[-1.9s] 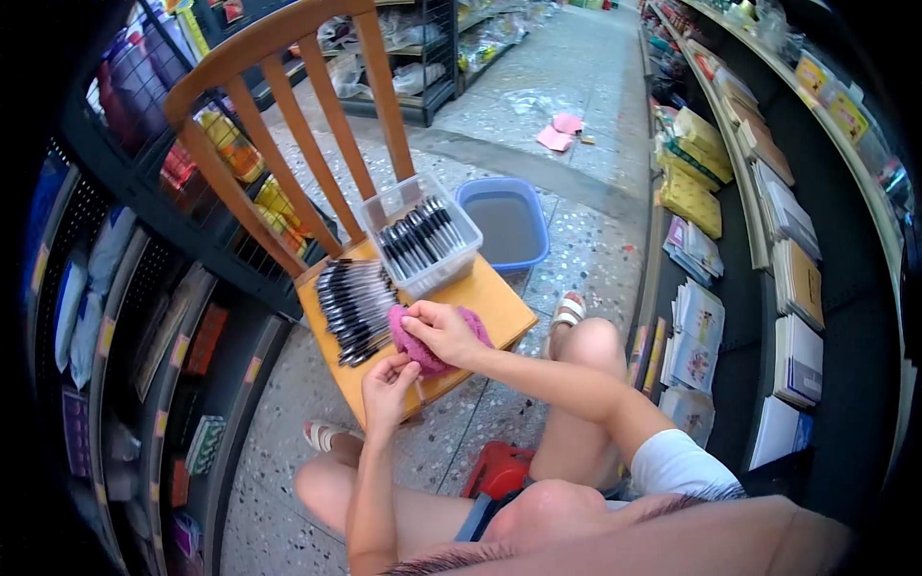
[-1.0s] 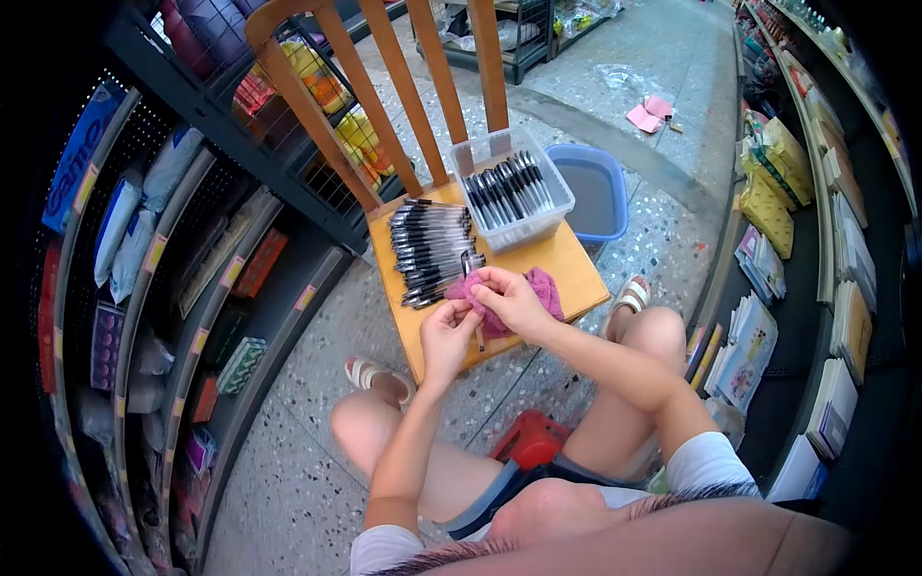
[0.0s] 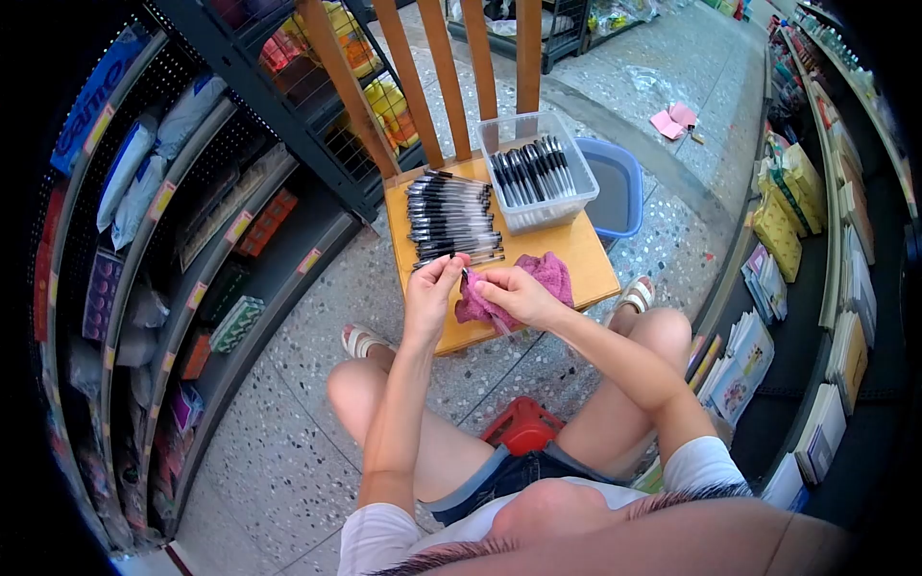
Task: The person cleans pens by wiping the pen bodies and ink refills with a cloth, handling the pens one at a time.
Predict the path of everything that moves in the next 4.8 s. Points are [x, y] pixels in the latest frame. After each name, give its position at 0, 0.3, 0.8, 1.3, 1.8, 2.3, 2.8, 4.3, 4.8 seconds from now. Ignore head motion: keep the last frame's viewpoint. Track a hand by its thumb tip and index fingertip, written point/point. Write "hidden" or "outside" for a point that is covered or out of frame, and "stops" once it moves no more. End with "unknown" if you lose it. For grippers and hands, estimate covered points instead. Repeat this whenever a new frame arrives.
clear pen with black grip: [483, 297] [475, 296] [476, 300] [473, 289] [468, 287] [467, 292] [459, 293] [452, 279] [450, 275]
left hand: [459, 260]/[467, 260] [451, 256]/[455, 263] [460, 262]/[459, 270] [447, 254]/[457, 252] [437, 252]/[448, 248] [445, 256]/[448, 261] [424, 252]/[430, 256] [400, 243]/[409, 249] [410, 237]/[421, 242]
right hand: [477, 283]/[470, 295] [476, 292]/[470, 300] [473, 289]/[465, 296] [476, 284]/[474, 299] [475, 292]/[477, 309] [471, 292]/[468, 305] [472, 305]/[476, 318] [487, 305]/[492, 299] [496, 318]/[497, 305]

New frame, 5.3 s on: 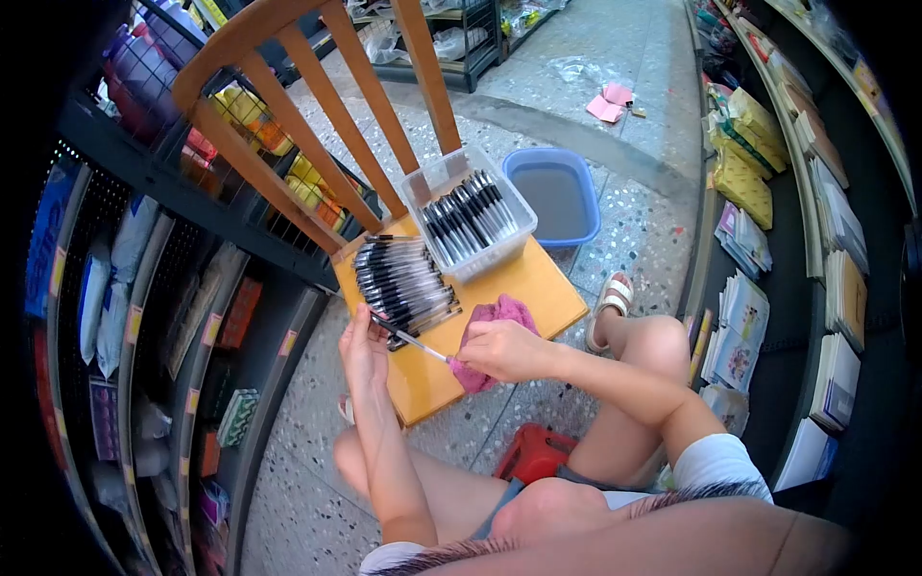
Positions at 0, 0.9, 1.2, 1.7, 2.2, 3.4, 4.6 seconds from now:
pink cloth: [496, 331] [484, 356] [496, 339] stops
clear pen with black grip: [408, 338] [413, 298] [434, 250] [459, 195] [465, 209] hidden hidden
left hand: [359, 308]/[369, 309] [363, 274]/[372, 265] [380, 209]/[394, 205] [415, 155]/[426, 155] [440, 168]/[443, 167] [448, 171]/[446, 177] [384, 348]/[369, 342]
right hand: [475, 367]/[472, 360] [471, 329]/[461, 314] [483, 286]/[474, 271] [498, 228]/[500, 226] [490, 233]/[494, 235] [491, 241]/[497, 241] [440, 346]/[440, 340]

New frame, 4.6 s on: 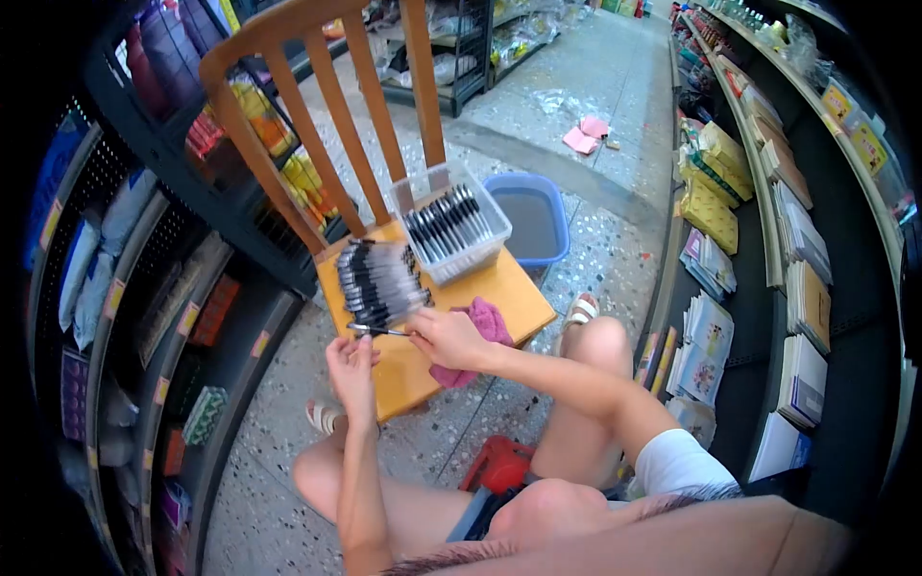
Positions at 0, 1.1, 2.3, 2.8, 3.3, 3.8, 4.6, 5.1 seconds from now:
pink cloth: [475, 340] [458, 321] [440, 320] [450, 332] [438, 326] [441, 312] [439, 316] [443, 327]
clear pen with black grip: [382, 331] [421, 353] [422, 350] [431, 356] [428, 357] [431, 331] stops
left hand: [364, 337]/[349, 332] [417, 341]/[416, 325] [418, 336]/[419, 322] [425, 345]/[428, 327] [417, 339]/[423, 326] [439, 351]/[439, 340] [436, 345]/[434, 330] [435, 345]/[429, 330]
right hand: [417, 337]/[418, 332] [464, 298]/[456, 299] [432, 297]/[431, 294] [426, 316]/[423, 316] [427, 317]/[422, 317] [440, 280]/[434, 277] [444, 286]/[435, 288] [431, 302]/[422, 298]

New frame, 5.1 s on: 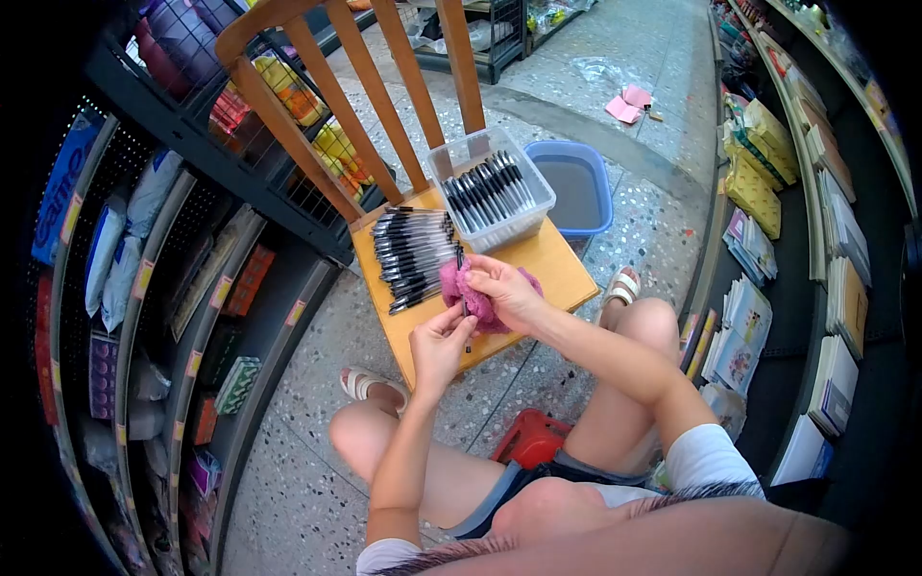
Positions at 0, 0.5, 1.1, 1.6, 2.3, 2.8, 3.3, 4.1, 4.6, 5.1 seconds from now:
pink cloth: [483, 300] [491, 300] [493, 303] [491, 310] [491, 311] [492, 312] [493, 313] [495, 312] [496, 310] [502, 310]
clear pen with black grip: [464, 302] [454, 301] [458, 302] [457, 329] [437, 328] [441, 330] [416, 323] [409, 316] [414, 316] [420, 317]
left hand: [473, 318]/[467, 302] [463, 319]/[460, 308] [468, 319]/[463, 310] [427, 300]/[439, 295] [404, 296]/[411, 294] [410, 296]/[414, 300] [374, 294]/[386, 290] [369, 296]/[376, 290] [369, 293]/[377, 302] [386, 286]/[395, 284]
right hand: [470, 274]/[461, 269] [458, 299]/[449, 296] [459, 294]/[449, 293] [447, 321]/[446, 333] [446, 337]/[447, 348] [443, 332]/[446, 343] [445, 342]/[456, 352] [459, 339]/[464, 342] [459, 340]/[462, 331] [470, 348]/[467, 341]

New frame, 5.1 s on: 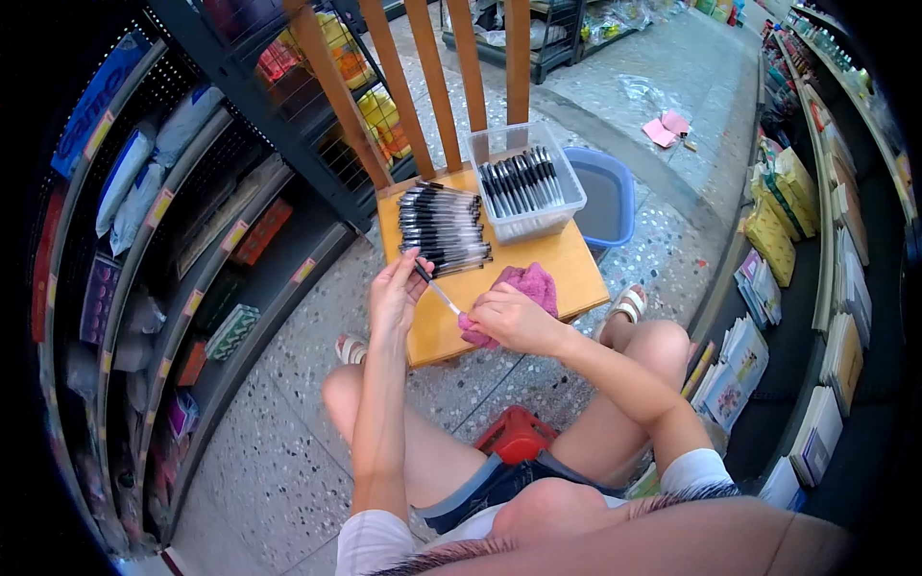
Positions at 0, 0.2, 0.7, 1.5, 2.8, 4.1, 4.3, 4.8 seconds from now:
clear pen with black grip: [436, 289] [438, 289] [422, 276] [416, 267] [552, 157] [548, 170] [548, 168] hidden
left hand: [408, 253]/[417, 253] [409, 253]/[420, 247] [383, 255]/[391, 243] [372, 248]/[378, 237] [529, 122]/[528, 120] [546, 156]/[542, 142] [546, 155]/[543, 139] [528, 146]/[523, 128]
right hand: [480, 328]/[478, 321] [483, 331]/[477, 323] [476, 299]/[475, 295] [466, 290]/[456, 277] [577, 187]/[582, 175] [568, 203]/[569, 194] [569, 203]/[568, 193] [543, 211]/[542, 204]

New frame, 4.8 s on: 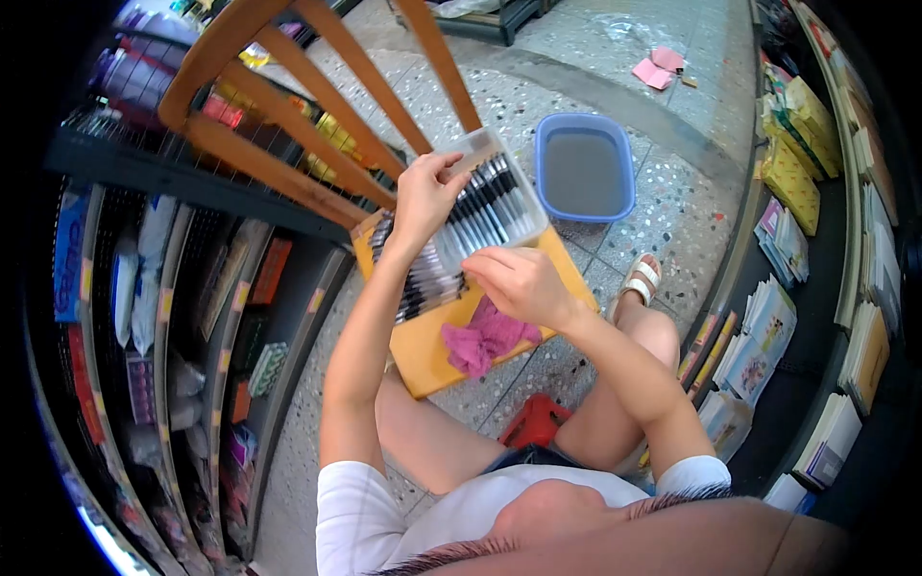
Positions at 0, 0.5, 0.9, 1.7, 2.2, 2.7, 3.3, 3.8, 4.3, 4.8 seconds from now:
pink cloth: [488, 336] [488, 336] [485, 338] [463, 332] [473, 344] [476, 327] stops
clear pen with black grip: hidden [418, 324] [403, 325] [387, 354] [440, 365] [441, 362] [437, 355] [439, 365] [443, 363] [451, 360]
left hand: [465, 177]/[457, 155] [394, 321]/[385, 310] [395, 332]/[385, 324] [358, 351]/[356, 345] [426, 330]/[423, 321] [445, 355]/[440, 334] [446, 351]/[435, 341] [444, 354]/[442, 341] [439, 348]/[449, 338] [446, 349]/[453, 340]
right hand: [481, 274]/[477, 268] [441, 347]/[446, 332] [454, 347]/[467, 339] [456, 324]/[442, 319] [436, 350]/[423, 324] [445, 311]/[440, 306] [434, 331]/[428, 319] [441, 314]/[436, 319] [433, 328]/[427, 316] [439, 319]/[434, 316]

